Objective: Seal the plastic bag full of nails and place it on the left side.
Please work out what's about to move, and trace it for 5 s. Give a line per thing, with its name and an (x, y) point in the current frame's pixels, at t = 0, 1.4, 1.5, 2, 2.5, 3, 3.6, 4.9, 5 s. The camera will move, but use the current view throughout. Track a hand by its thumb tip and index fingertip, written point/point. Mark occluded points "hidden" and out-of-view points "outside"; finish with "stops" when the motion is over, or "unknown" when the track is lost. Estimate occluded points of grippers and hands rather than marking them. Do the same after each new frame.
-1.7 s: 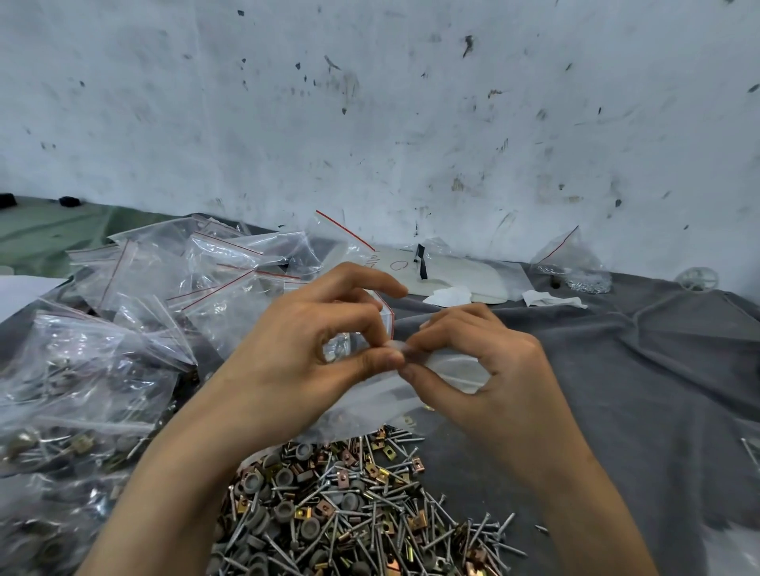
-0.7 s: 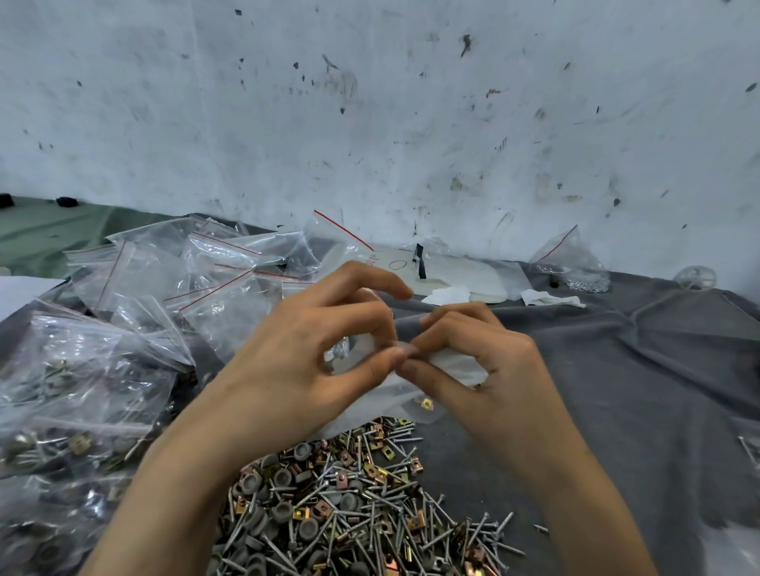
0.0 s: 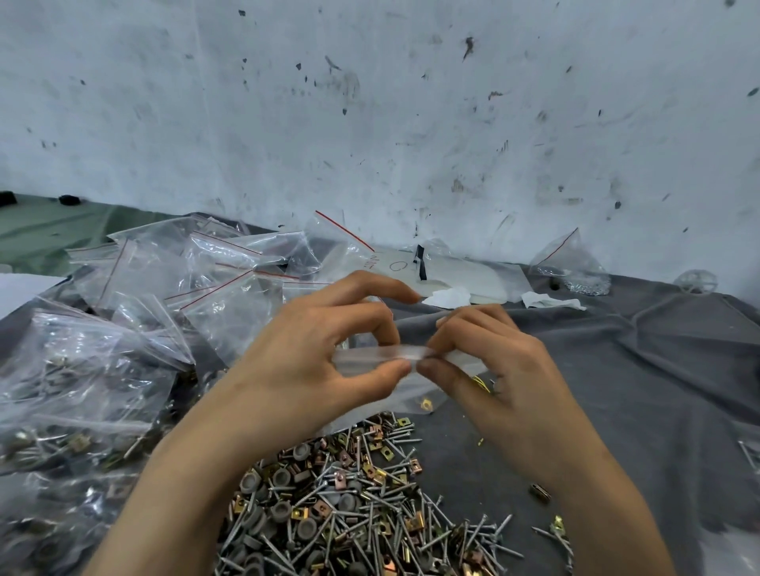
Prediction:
clear plastic bag with white zip: (401, 390) (403, 384) (404, 385) (402, 384) (414, 355) (378, 398) (337, 238) (526, 418) (526, 418)
left hand: (419, 364)/(396, 363) (400, 346)/(380, 358) (410, 352)/(392, 363) (392, 339)/(376, 350) (421, 360)/(407, 362) (406, 337)/(393, 350) (309, 256)/(327, 227) (436, 310)/(469, 269) (431, 304)/(468, 266)
right hand: (410, 365)/(426, 369) (455, 351)/(511, 381) (456, 351)/(506, 387) (462, 361)/(537, 383) (437, 376)/(442, 306) (404, 349)/(403, 342) (341, 436)/(321, 372) (729, 538)/outside (744, 553)/outside

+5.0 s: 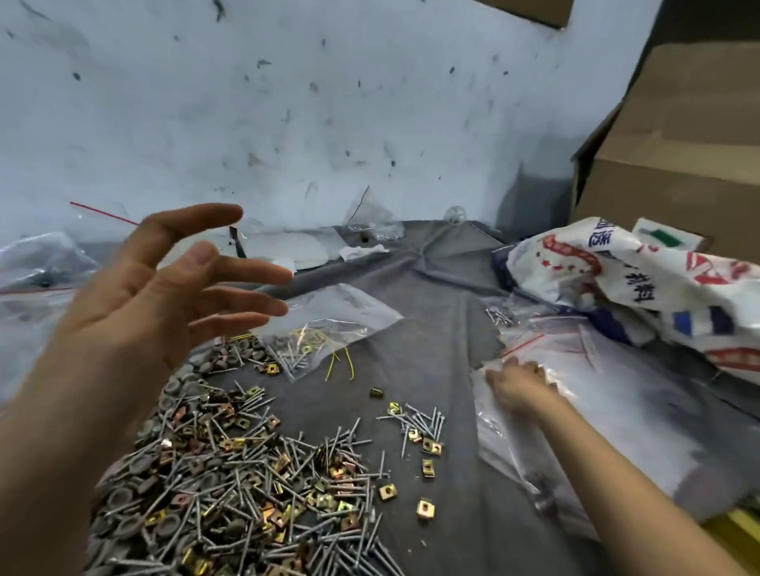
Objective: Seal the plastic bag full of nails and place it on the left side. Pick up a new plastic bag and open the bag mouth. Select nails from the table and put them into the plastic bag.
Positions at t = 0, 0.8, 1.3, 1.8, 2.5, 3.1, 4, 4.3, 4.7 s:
clear plastic bag with red zip: (546, 368) (221, 274) (263, 291) (274, 306) (271, 374) (234, 360) (225, 352) (206, 339) (210, 328)
left hand: (202, 244)/(237, 211) (275, 296)/(294, 297) (270, 301)/(295, 311) (279, 315)/(280, 339) (256, 367)/(268, 379) (219, 331)/(205, 345) (212, 342)/(217, 357) (178, 312)/(197, 323) (175, 303)/(192, 315)
right hand: (493, 371)/(514, 364) (266, 268)/(235, 253) (282, 292)/(269, 288) (279, 285)/(289, 301) (277, 329)/(267, 331) (265, 421)/(260, 414) (244, 275)/(257, 266) (269, 282)/(259, 279) (262, 408)/(259, 406)

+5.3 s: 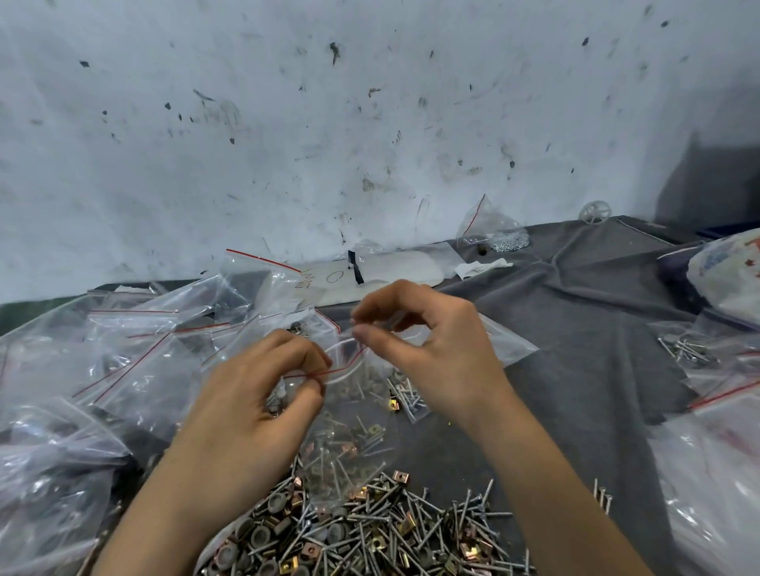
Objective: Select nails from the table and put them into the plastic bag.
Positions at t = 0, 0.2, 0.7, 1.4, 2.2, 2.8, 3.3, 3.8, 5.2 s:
clear plastic bag with red zip: (342, 428) (334, 425) (330, 429) (333, 436) (324, 435) (322, 431) (316, 434) (321, 433) (333, 435)
left hand: (323, 385)/(331, 394) (315, 384)/(325, 395) (310, 388)/(320, 395) (316, 392)/(324, 403) (309, 388)/(320, 401) (305, 384)/(316, 394) (300, 384)/(313, 394) (306, 389)/(315, 404) (322, 387)/(329, 402)
right hand: (347, 327)/(351, 313) (387, 310)/(383, 309) (389, 431)/(385, 430) (383, 331)/(372, 330) (375, 378)/(368, 382) (382, 368)/(369, 369) (386, 439)/(381, 434) (384, 401)/(382, 391) (381, 427)/(378, 428)

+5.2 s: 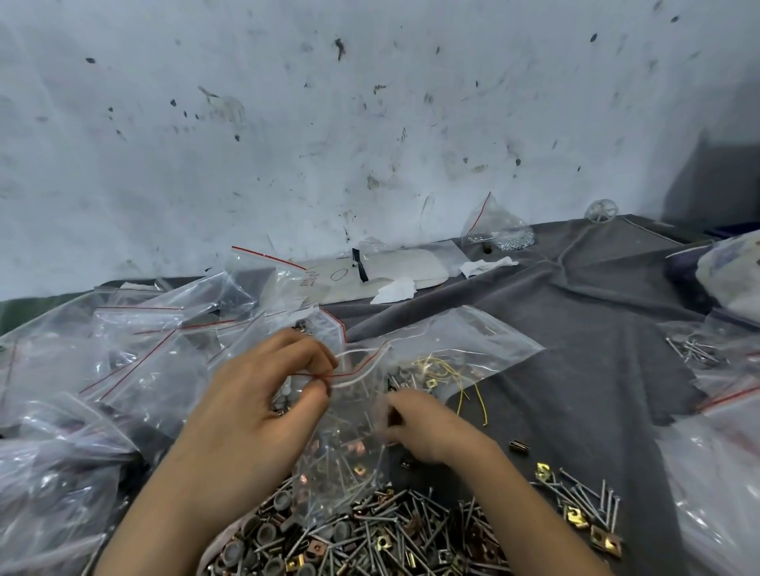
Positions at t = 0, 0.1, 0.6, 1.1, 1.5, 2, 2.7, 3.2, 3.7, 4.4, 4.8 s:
clear plastic bag with red zip: (342, 433) (339, 434) (347, 437) (341, 429) (340, 430) (346, 435) (333, 430) (344, 447) (258, 421) (311, 440) (301, 431)
left hand: (331, 385)/(337, 400) (327, 385)/(334, 399) (333, 383)/(342, 400) (328, 384)/(333, 400) (327, 385)/(334, 399) (334, 386)/(344, 399) (320, 383)/(329, 397) (336, 385)/(344, 396) (240, 371)/(257, 375) (302, 387)/(316, 396) (288, 377)/(300, 384)
right hand: (387, 425)/(383, 426) (388, 388)/(378, 381) (345, 332)/(323, 296) (402, 451)/(399, 434) (394, 446)/(385, 437) (366, 321)/(365, 317) (389, 395)/(380, 386) (354, 332)/(353, 334) (355, 456)/(360, 441) (375, 327)/(376, 314) (366, 336)/(358, 333)

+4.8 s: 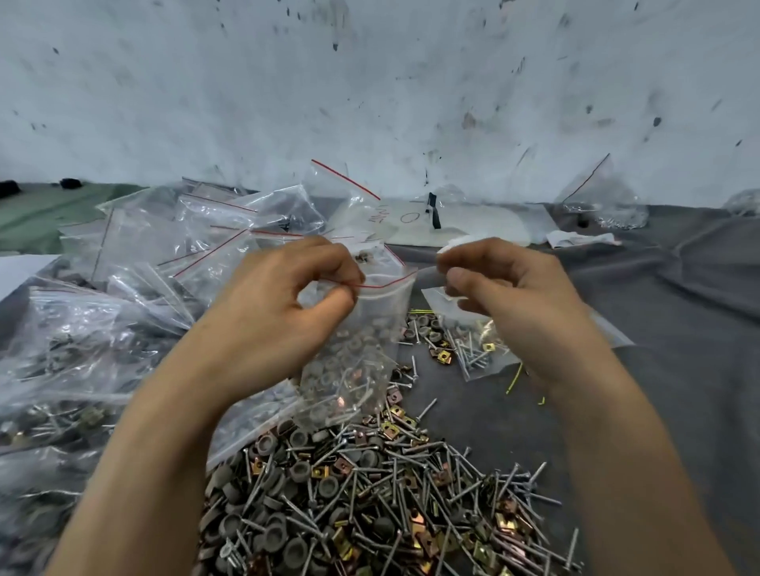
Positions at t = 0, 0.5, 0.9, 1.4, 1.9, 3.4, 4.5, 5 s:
clear plastic bag with red zip: (354, 350) (353, 343) (357, 343) (356, 351) (362, 373) (362, 348) (345, 328) (340, 309)
square copper clip: hidden hidden (424, 352) (431, 323) (400, 313) hidden hidden hidden
left hand: (351, 291)/(362, 302) (345, 288)/(356, 299) (349, 285)/(358, 301) (353, 290)/(363, 305) (402, 323)/(415, 295) (366, 281)/(376, 281) (336, 252)/(346, 254) (316, 226)/(328, 226)
right hand: (441, 272)/(434, 264) (382, 399)/(392, 384) (422, 355)/(418, 358) (431, 332)/(425, 321) (401, 318)/(405, 296) (443, 286)/(434, 286) (397, 396)/(389, 397) (342, 394)/(343, 392)

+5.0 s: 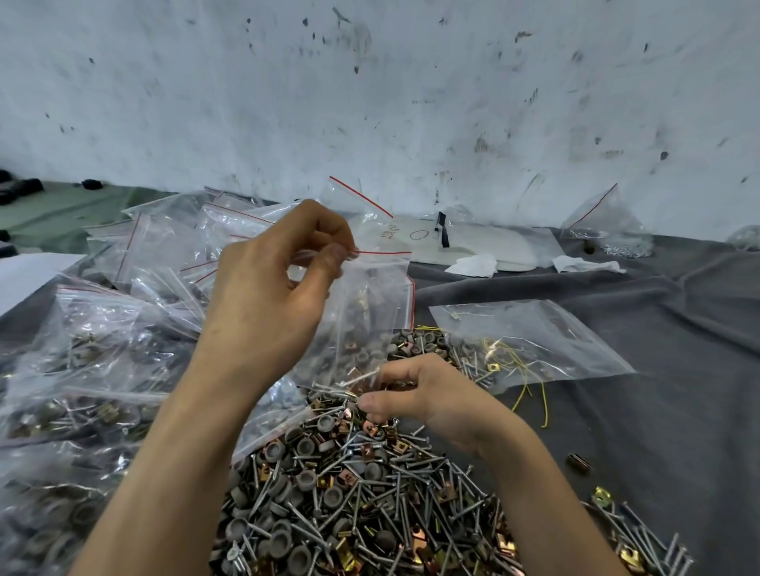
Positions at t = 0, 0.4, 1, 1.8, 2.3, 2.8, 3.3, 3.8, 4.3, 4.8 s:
clear plastic bag with red zip: (356, 323) (361, 324) (349, 316) (376, 364) (380, 345) (365, 324) (368, 324) (398, 349) (376, 330) (378, 333)
left hand: (341, 245)/(353, 246) (343, 248)/(353, 247) (318, 238)/(330, 236) (397, 323)/(398, 317) (388, 296)/(389, 297) (358, 266)/(362, 266) (363, 266)/(367, 266) (403, 290)/(405, 289) (369, 267)/(374, 266) (375, 275)/(380, 275)
right hand: (351, 405)/(352, 403) (359, 395)/(353, 394) (378, 385)/(398, 399) (446, 285)/(444, 270) (462, 284)/(452, 282) (378, 417)/(376, 421) (421, 339)/(414, 335) (451, 257)/(429, 247) (396, 402)/(397, 401) (409, 402)/(403, 386)

